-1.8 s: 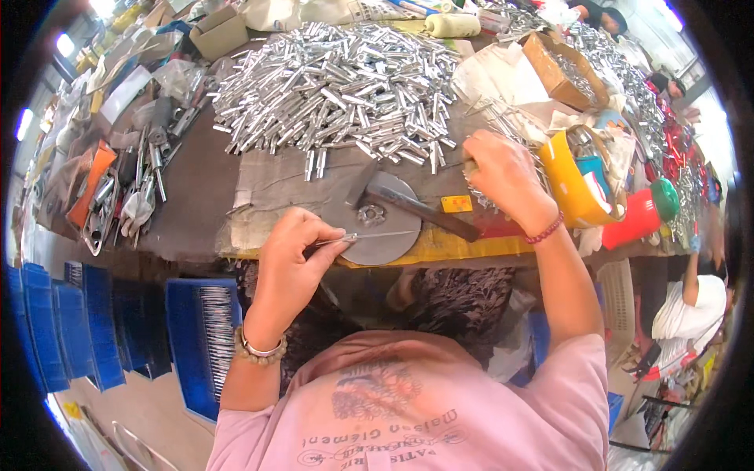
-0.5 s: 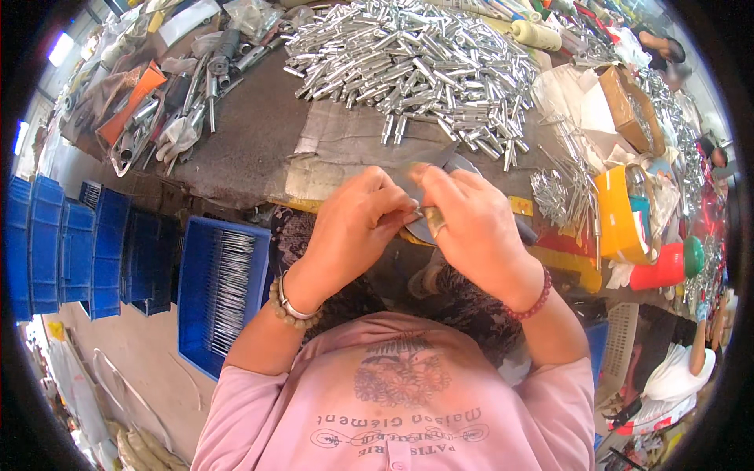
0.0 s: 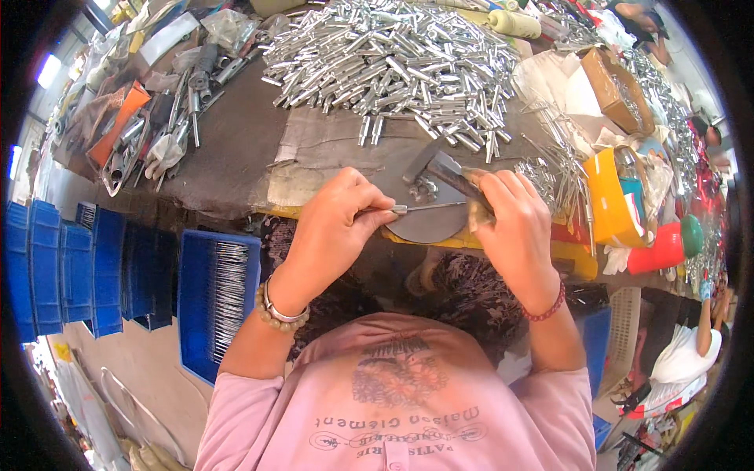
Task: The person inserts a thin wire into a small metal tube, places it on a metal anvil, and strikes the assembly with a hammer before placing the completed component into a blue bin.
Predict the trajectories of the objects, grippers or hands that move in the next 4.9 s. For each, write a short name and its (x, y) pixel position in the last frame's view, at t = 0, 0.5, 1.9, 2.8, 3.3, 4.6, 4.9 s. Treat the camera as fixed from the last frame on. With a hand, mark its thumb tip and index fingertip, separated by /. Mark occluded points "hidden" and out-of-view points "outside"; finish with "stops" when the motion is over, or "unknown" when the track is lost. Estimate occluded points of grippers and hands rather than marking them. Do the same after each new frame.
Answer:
hammer with dark handle: (462, 183) (443, 218) (456, 181) stops
metal tube with wire attached: (402, 210) (395, 209) (327, 228) (237, 253) hidden hidden hidden
small metal tube: (364, 131) (364, 131) (364, 131) (364, 131) (364, 131) (357, 160) (399, 204)
left hand: (386, 217)/(385, 205) (384, 217)/(382, 204) (323, 231)/(300, 198) (236, 252)/(225, 252) (194, 188)/(197, 187) (340, 165)/(342, 154) (377, 210)/(384, 198)
right hand: (480, 200)/(475, 174) (466, 248)/(448, 221) (434, 251)/(432, 228) (464, 225)/(464, 209) (439, 243)/(427, 230) (514, 151)/(517, 142) (462, 223)/(457, 213)

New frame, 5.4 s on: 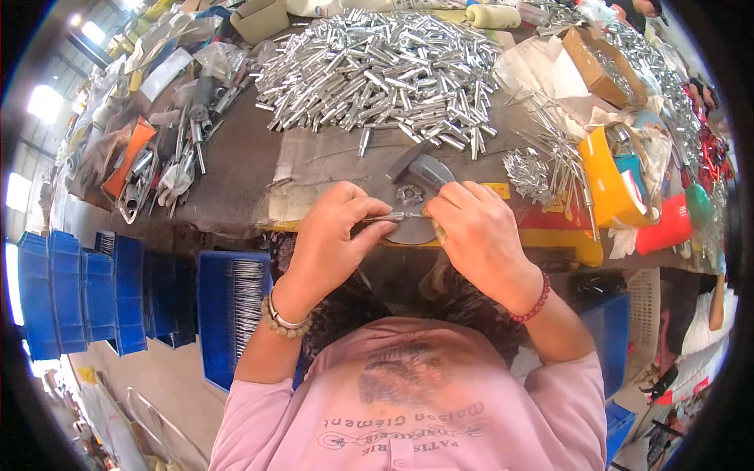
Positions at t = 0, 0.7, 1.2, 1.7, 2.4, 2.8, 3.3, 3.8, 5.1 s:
hammer with dark handle: (438, 178) (438, 178) (438, 178) (438, 178) (438, 178) (438, 178) (440, 177) (464, 204) (445, 190)
thin metal wire: (416, 215) (406, 219) (427, 227) (432, 224) (431, 222) (435, 224) (424, 218) (434, 219) (398, 264)
left hand: (383, 225)/(382, 212) (375, 224)/(380, 212) (375, 225)/(380, 214) (381, 222)/(384, 211) (385, 224)/(387, 212) (386, 224)/(387, 212) (385, 223)/(387, 210) (380, 222)/(384, 208) (381, 246)/(359, 208)
right hand: (440, 219)/(438, 220) (427, 225)/(422, 220) (530, 182)/(523, 175) (519, 174)/(516, 165) (416, 221)/(419, 210) (416, 221)/(418, 211) (446, 209)/(435, 183) (478, 236)/(464, 211) (407, 294)/(406, 282)

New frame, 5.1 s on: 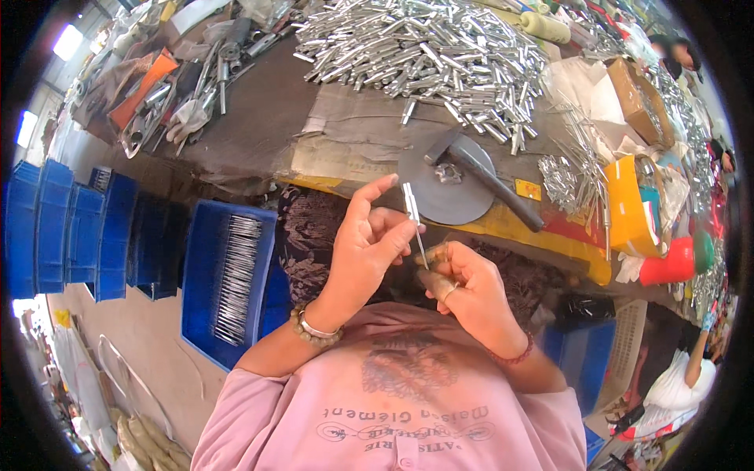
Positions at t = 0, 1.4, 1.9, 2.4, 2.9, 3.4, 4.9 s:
small metal tube: (408, 112) (408, 112) (408, 112) (402, 137) (408, 189) (413, 189) (419, 192)
thin metal wire: hidden hidden hidden hidden (536, 166) (449, 198) (458, 203)
left hand: (408, 224)/(390, 180) (211, 225)/(211, 230) (397, 121)/(390, 107) (388, 147)/(390, 124) (407, 195)/(411, 182) stops
right hand: (423, 279)/(423, 266) (464, 228)/(461, 226) (448, 233)/(449, 225) (574, 170)/(572, 166) (538, 175)/(541, 155) (474, 212)/(473, 209) (550, 174)/(550, 168)

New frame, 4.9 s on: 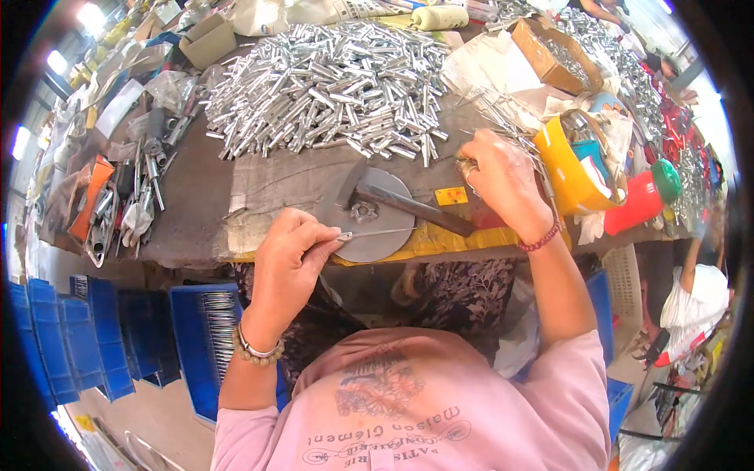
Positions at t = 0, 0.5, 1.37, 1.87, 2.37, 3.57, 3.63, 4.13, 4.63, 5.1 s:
small metal tube: (339, 237) (338, 239) (344, 236) (343, 236) (344, 235) (343, 237) (343, 238) (350, 244) (262, 263) (219, 323)
thin metal wire: (382, 232) (382, 233) (374, 232) (367, 234) (365, 233) (375, 235) (379, 235) (372, 281) (299, 301) (242, 327)
left hand: (331, 245)/(331, 233) (330, 245)/(331, 233) (337, 240)/(337, 231) (338, 241)/(335, 237) (336, 241)/(336, 231) (337, 244)/(336, 230) (337, 244)/(336, 230) (340, 267)/(321, 227) (271, 281)/(249, 253) (224, 322)/(215, 322)
right hand: (471, 165)/(469, 159) (453, 172)/(448, 173) (380, 220)/(366, 207) (367, 222)/(343, 194) (371, 223)/(347, 199) (413, 231)/(406, 212) (410, 243)/(404, 229) (380, 304)/(376, 294) (391, 264)/(389, 242) (416, 230)/(412, 209)

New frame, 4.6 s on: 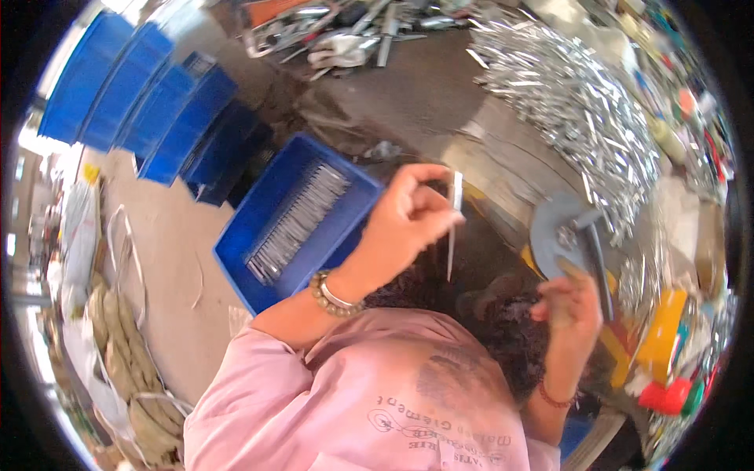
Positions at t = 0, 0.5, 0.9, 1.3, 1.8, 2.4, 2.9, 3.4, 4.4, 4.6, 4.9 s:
small metal tube: (457, 195) (305, 197) hidden hidden hidden hidden hidden hidden hidden hidden hidden
thin metal wire: (451, 252) (321, 217) hidden hidden hidden hidden hidden hidden hidden hidden hidden
small metal tube: hidden hidden hidden hidden hidden hidden hidden (579, 186) (534, 236) stops
thin metal wire: hidden hidden hidden hidden hidden hidden hidden (639, 247) (553, 253) stops
left hand: (448, 215)/(440, 174) (310, 200)/(299, 193) (312, 185)/(306, 191) (330, 147)/(404, 167) (518, 271)/(545, 258) (478, 453)/(531, 435) (580, 329)/(611, 271) (574, 184)/(579, 180) (530, 241)/(536, 230) stops
right hand: (545, 288)/(553, 270) (574, 279)/(578, 261) (565, 281)/(564, 264) (610, 267)/(566, 262) (602, 263)/(567, 248) (577, 258)/(554, 237) (635, 265)/(642, 251) (640, 276)/(644, 260) (567, 273)/(569, 262) stops

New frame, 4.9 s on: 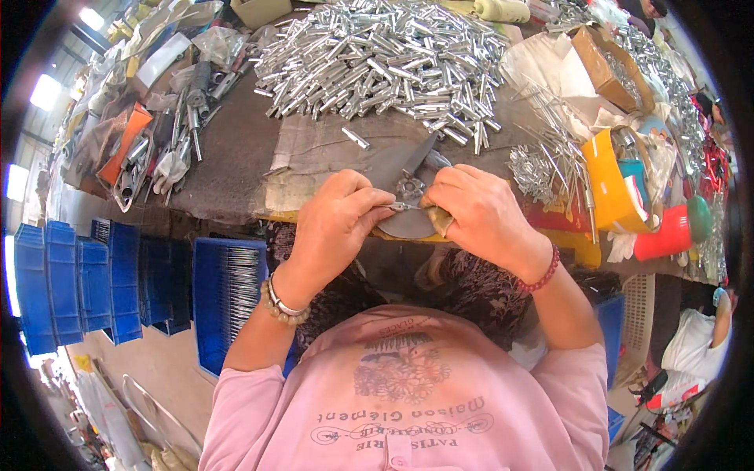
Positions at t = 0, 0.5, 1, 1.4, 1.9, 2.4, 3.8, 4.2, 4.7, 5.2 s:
hammer with dark handle: (443, 166) (443, 166) (443, 166) (443, 166) (443, 166) (443, 166) (444, 183) (449, 203) (461, 202) (434, 188)
thin metal wire: (418, 207) (412, 209) (433, 208) (435, 208) (428, 207) (417, 210) (435, 206) (427, 204) (431, 201) (431, 209)
right hand: (443, 211)/(435, 202) (428, 210)/(426, 207) (515, 165)/(512, 158) (490, 160)/(484, 160) (430, 200)/(427, 192) (417, 205)/(416, 198) (472, 216)/(462, 185) (471, 234)/(458, 215) (477, 234)/(469, 214) (459, 211)/(447, 185)

